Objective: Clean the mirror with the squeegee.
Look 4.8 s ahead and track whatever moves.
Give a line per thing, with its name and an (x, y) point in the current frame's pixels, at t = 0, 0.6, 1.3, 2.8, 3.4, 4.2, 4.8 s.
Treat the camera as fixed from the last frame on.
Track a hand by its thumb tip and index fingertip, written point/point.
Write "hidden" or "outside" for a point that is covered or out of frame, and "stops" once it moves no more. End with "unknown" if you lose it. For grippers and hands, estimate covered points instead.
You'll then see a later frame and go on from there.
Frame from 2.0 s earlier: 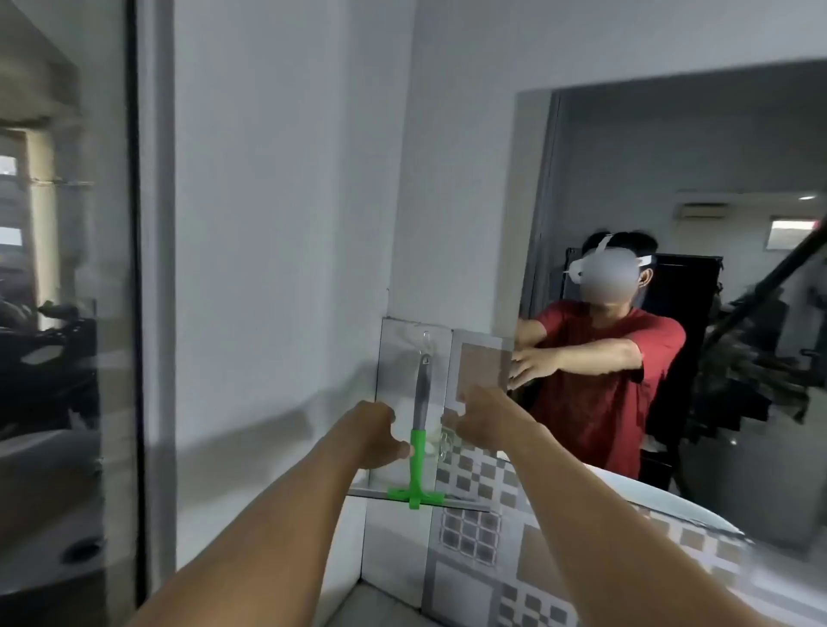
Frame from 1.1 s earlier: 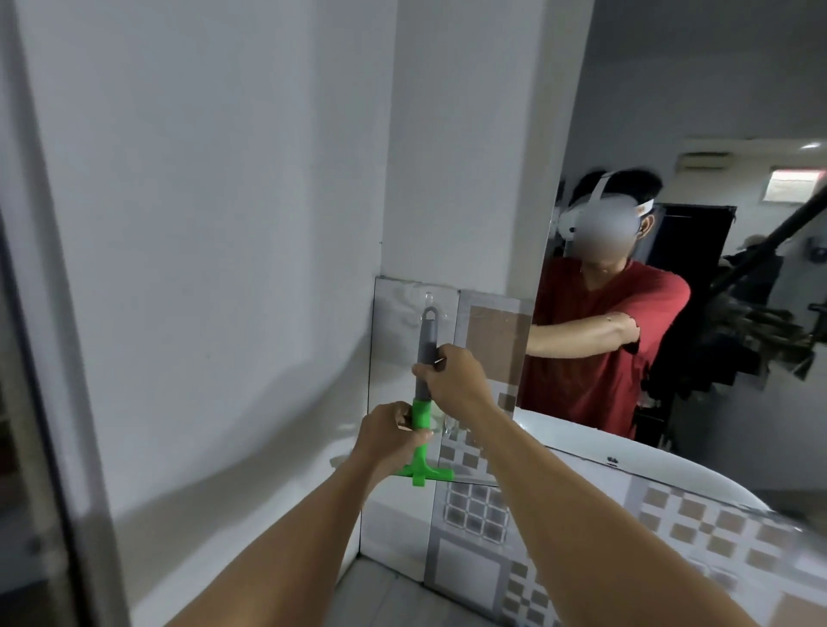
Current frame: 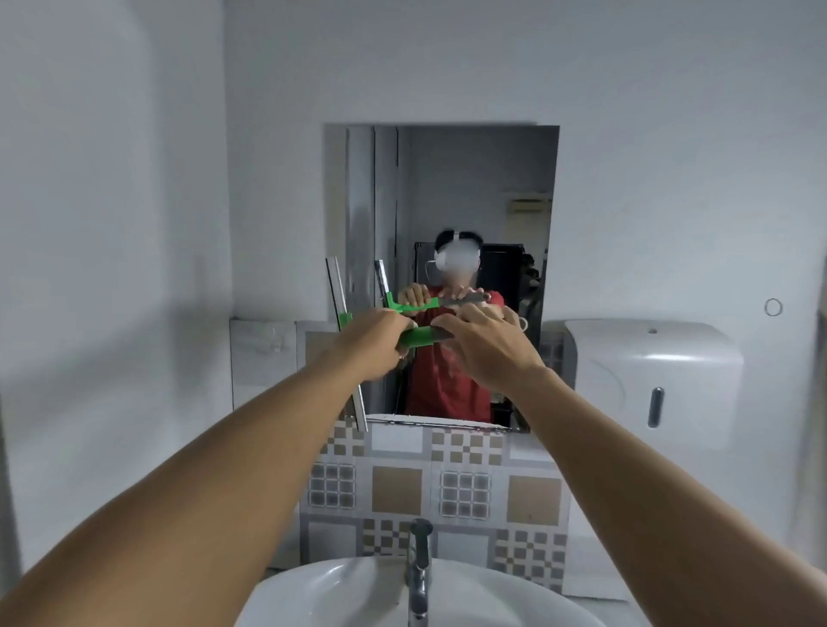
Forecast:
green and gray squeegee: (407, 337) (396, 231) (397, 209) (475, 295) (413, 286) (489, 281) (455, 346)
left hand: (395, 349)/(409, 342) (395, 350)/(394, 317) (391, 337)/(398, 293) (368, 359)/(382, 320) (367, 364)/(378, 322) (376, 255)/(374, 231) (387, 250)/(389, 211)
right hand: (443, 341)/(434, 321) (439, 235)/(430, 226) (441, 211)/(410, 189) (461, 339)/(486, 300) (408, 324)/(425, 288) (520, 321)/(506, 272) (430, 381)/(464, 350)

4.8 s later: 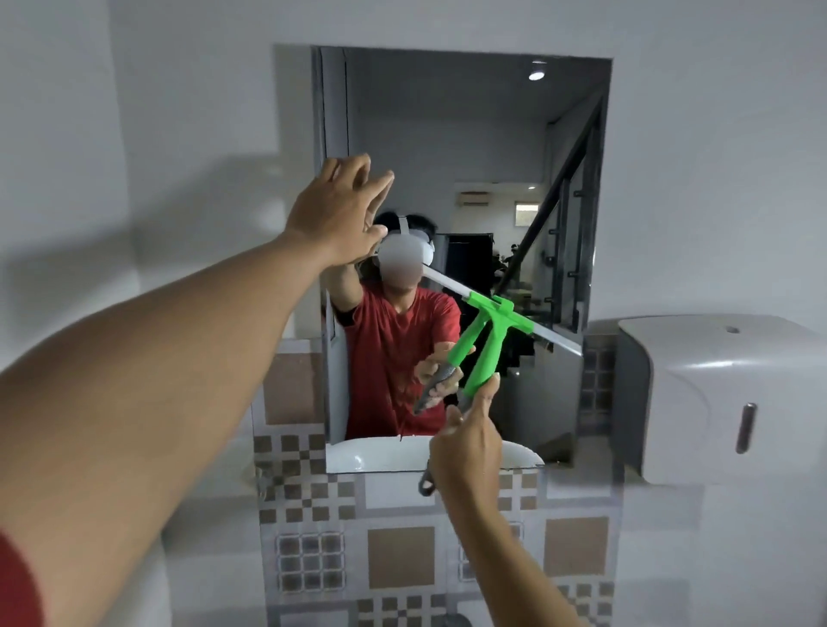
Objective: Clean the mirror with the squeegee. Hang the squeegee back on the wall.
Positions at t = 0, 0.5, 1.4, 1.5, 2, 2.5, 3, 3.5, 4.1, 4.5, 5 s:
green and gray squeegee: (485, 363) (408, 365) (528, 393) (523, 398) (514, 448) (479, 480) (403, 479) (384, 505) (394, 531) (401, 561) (431, 590)
left hand: (382, 231)/(382, 174) (383, 232)/(386, 173) (378, 295)/(379, 241) (372, 288)/(375, 232) (378, 299)/(375, 250) (373, 301)/(381, 243) (371, 297)/(382, 242) (365, 301)/(382, 241) (377, 297)/(384, 241) (377, 300)/(383, 242) (394, 478)/(419, 450)
right hand: (458, 418)/(504, 370) (419, 432)/(430, 366) (564, 466)/(559, 393) (550, 468)/(551, 398) (505, 530)/(534, 459) (445, 532)/(474, 487) (358, 526)/(410, 491) (379, 586)/(408, 510) (399, 625)/(420, 536) outside/(425, 556) (478, 598)/(486, 583)

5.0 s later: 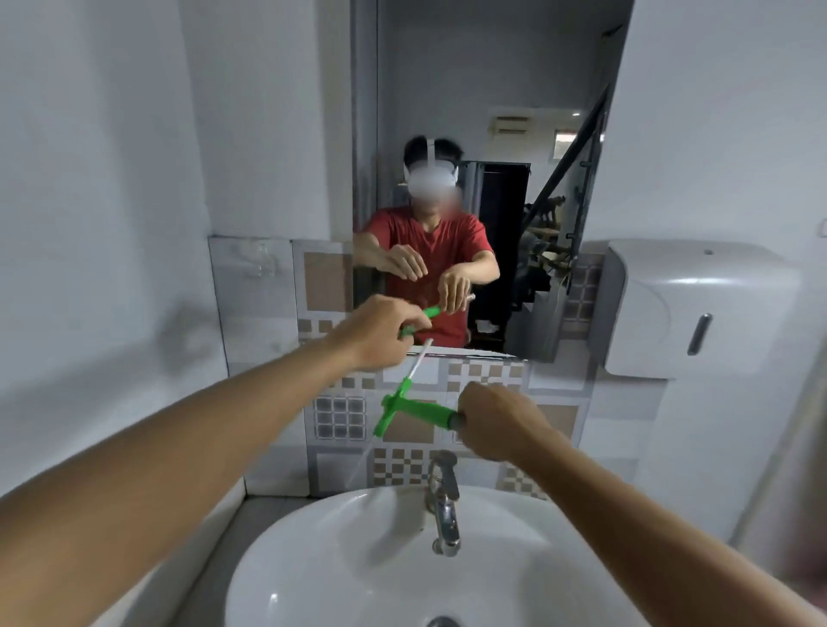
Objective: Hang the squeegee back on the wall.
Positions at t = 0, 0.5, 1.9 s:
green and gray squeegee: (426, 412) (412, 410) (275, 364)
left hand: (405, 339)/(425, 324) (438, 407)/(437, 411) (270, 331)/(266, 304)
right hand: (458, 418)/(465, 412) (460, 381)/(462, 347) (273, 292)/(270, 263)

